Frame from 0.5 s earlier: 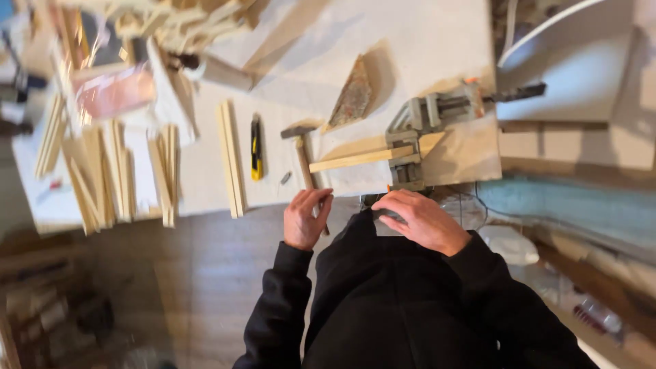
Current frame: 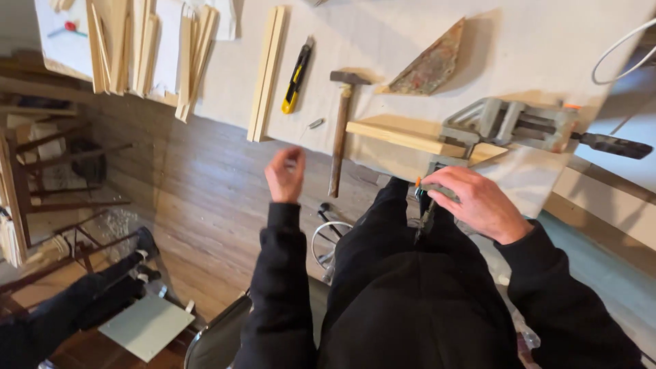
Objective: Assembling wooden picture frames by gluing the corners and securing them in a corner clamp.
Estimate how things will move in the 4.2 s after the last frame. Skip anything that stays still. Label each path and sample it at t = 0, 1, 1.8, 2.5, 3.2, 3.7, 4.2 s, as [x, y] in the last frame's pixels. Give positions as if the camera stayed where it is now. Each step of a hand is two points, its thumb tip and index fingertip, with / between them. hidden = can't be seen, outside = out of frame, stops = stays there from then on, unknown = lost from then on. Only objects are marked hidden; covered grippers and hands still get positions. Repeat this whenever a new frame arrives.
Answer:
L-shaped wooden frame piece: [263, 74] [221, 63] [189, 82] [10, 173] [145, 204] [201, 200] [184, 210]
white glue bottle with brown nozzle: outside outside outside outside [179, 4] [82, 80] [119, 42]
left hand: [301, 152]/[297, 147] [263, 90]/[255, 78] [245, 105]/[238, 95] [200, 150]/[193, 145] [298, 166]/[280, 165] [335, 166]/[315, 158] [322, 173]/[304, 171]
right hand: [430, 195]/[426, 182] [317, 61]/[314, 75] [283, 105]/[286, 110] outside outside [116, 77]/[139, 31] [168, 52]/[189, 3]

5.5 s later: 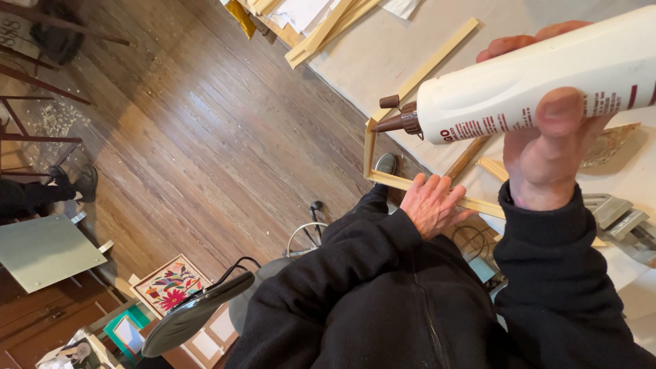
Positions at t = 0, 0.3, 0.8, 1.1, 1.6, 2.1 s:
L-shaped wooden frame piece: [395, 181] [396, 180] [396, 180] [396, 180] [396, 180] [354, 174]
white glue bottle with brown nozzle: [533, 84] [531, 87] [531, 89] [530, 87] [533, 83] [609, 124]
left hand: [473, 212]/[454, 194] [474, 212]/[454, 194] [475, 212]/[454, 193] [476, 212]/[455, 194] [477, 212]/[457, 194] [437, 189]/[416, 179]
right hand: [544, 109]/[554, 45] [541, 113]/[551, 49] [541, 111]/[549, 52] [538, 108]/[549, 52] [543, 105]/[552, 43] outside

